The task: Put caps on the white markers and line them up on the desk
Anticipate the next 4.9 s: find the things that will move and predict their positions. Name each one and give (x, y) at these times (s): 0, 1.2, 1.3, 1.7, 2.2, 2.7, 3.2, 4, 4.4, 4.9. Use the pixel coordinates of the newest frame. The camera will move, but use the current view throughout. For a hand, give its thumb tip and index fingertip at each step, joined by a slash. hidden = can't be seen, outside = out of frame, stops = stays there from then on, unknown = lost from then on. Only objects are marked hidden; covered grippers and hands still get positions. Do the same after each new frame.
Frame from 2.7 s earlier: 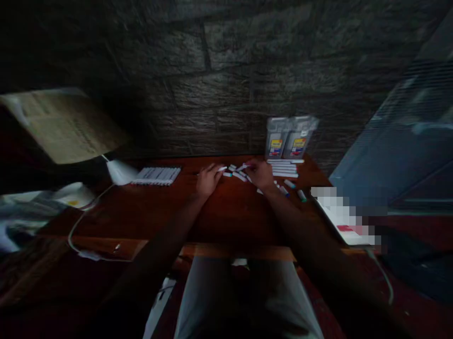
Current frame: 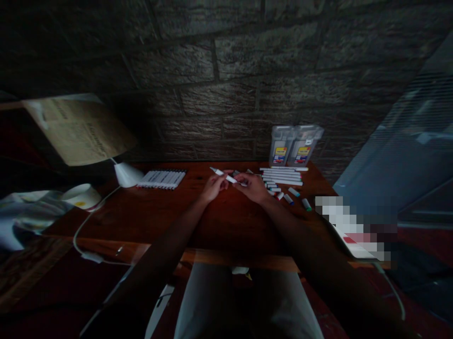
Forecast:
white marker cap with magenta end: (232, 180) (265, 170) (268, 170) hidden hidden hidden hidden hidden hidden hidden
white marker cap: hidden hidden hidden hidden (251, 175) (248, 167) (247, 165) (236, 174) stops
left hand: (228, 172)/(234, 173) (223, 169)/(224, 176) (224, 170)/(223, 177) (224, 171)/(223, 178) (226, 172)/(224, 180) (226, 172)/(223, 179) (229, 175)/(230, 169) (227, 177)/(231, 174) (234, 180)/(234, 175) (234, 179)/(236, 172)
right hand: (234, 183)/(232, 180) (249, 170)/(245, 169) (260, 166)/(256, 164) (250, 172)/(249, 174) (249, 174)/(249, 175) (249, 171)/(248, 159) (242, 168)/(244, 161) (236, 173)/(236, 177) (237, 172)/(240, 183) (240, 170)/(241, 180)

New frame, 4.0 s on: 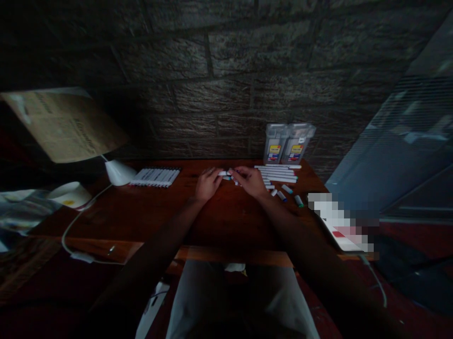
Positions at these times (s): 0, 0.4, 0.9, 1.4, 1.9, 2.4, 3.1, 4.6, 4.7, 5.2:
left hand: (222, 176)/(226, 173) (229, 179)/(228, 174) (229, 178)/(230, 172) (230, 179)/(231, 174) (228, 179)/(227, 176) (229, 178)/(227, 175) (227, 177)/(224, 171) (226, 179)/(227, 177) (226, 180)/(227, 177) (231, 181)/(223, 179)
right hand: (230, 172)/(230, 176) (231, 171)/(234, 182) (234, 169)/(235, 179) (234, 169)/(235, 181) (234, 172)/(233, 177) (232, 173)/(231, 176) (243, 167)/(239, 169) (234, 173)/(231, 174) stops

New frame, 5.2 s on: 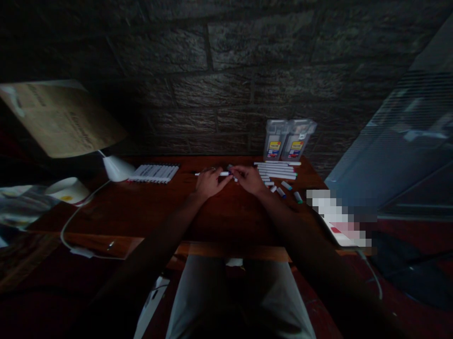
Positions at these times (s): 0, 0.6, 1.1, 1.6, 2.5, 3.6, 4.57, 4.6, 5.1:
white dual-tip marker: (214, 173) (211, 180) (211, 172) (211, 168) (217, 168) (208, 164) (214, 167) (214, 166) (223, 168)
white marker cap: (224, 173) (222, 181) (222, 170) (199, 161) hidden (196, 158) (202, 161) (202, 161) (208, 164)
white marker cap: hidden hidden hidden hidden hidden (237, 165) (232, 173) (232, 173) (237, 172)
left hand: (231, 177)/(222, 176) (227, 180)/(221, 179) (226, 174)/(221, 169) (216, 172)/(223, 170) (217, 171)/(226, 162) (210, 158)/(210, 163) (216, 164)/(220, 165) (216, 164)/(220, 165) (223, 170)/(217, 180)
right hand: (233, 172)/(228, 173) (234, 171)/(231, 173) (246, 166)/(242, 165) (248, 170)/(242, 167) (231, 172)/(232, 175) (237, 167)/(233, 166) (229, 174)/(226, 172) (229, 174)/(226, 172) (232, 173)/(229, 169)

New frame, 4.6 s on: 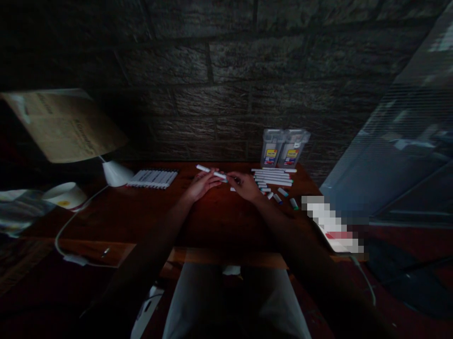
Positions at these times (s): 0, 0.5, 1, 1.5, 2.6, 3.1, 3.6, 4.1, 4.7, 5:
white dual-tip marker: (213, 172) (221, 175) (220, 179) (219, 180) (215, 178) (216, 182) (212, 179) (211, 183) stops
white marker cap: (201, 168) (208, 171) (200, 184) (200, 185) (196, 182) (195, 181) (194, 181) (192, 186) stops
white marker cap: (230, 179) (235, 178) (233, 176) (231, 177) (226, 175) (227, 179) (224, 178) (220, 182) stops
left hand: (215, 170)/(219, 172) (221, 176)/(215, 186) (227, 182)/(229, 174) (225, 182)/(228, 176) (224, 180)/(224, 176) (224, 182)/(225, 179) (225, 179)/(218, 181) (227, 183)/(215, 185) (227, 184)/(216, 187) (227, 184)/(216, 188)

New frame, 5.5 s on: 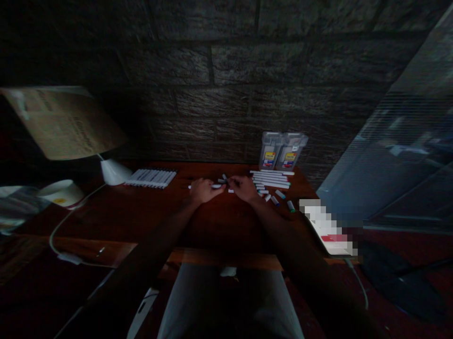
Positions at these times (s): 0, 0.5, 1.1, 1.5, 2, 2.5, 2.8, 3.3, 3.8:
white dual-tip marker: (208, 186) (207, 186) (209, 178) (211, 179) (227, 175) (226, 178) (250, 170) (268, 174) hidden
white marker cap: (217, 186) (217, 186) (220, 177) (221, 178) (237, 173) hidden hidden hidden hidden
left hand: (224, 186)/(213, 189) (224, 185)/(213, 189) (219, 182)/(214, 180) (218, 182)/(220, 180) (219, 180)/(220, 175) (222, 182)/(225, 177) (221, 179)/(220, 169) (220, 179)/(220, 173) (220, 180)/(222, 180)
right hand: (229, 179)/(226, 183) (229, 179)/(225, 182) (224, 178)/(225, 182) (226, 178)/(224, 179) (243, 170)/(241, 164) (232, 180)/(226, 175) (252, 173)/(246, 167) (269, 175)/(269, 175) (257, 171)/(257, 173)

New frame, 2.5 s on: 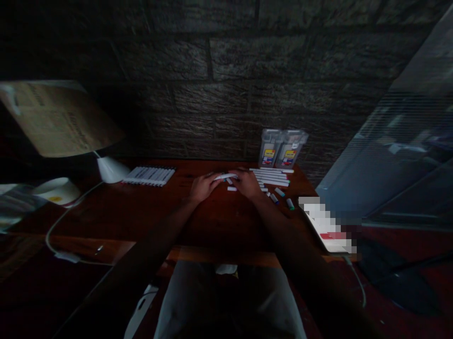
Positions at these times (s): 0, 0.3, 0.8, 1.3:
white dual-tip marker: (225, 176) (250, 168) (268, 172) hidden
left hand: (222, 180)/(224, 175) (220, 177)/(219, 167) (219, 177)/(220, 172) (220, 178)/(221, 178)
right hand: (232, 178)/(225, 173) (252, 171)/(245, 165) (269, 174)/(268, 174) (257, 170)/(257, 171)

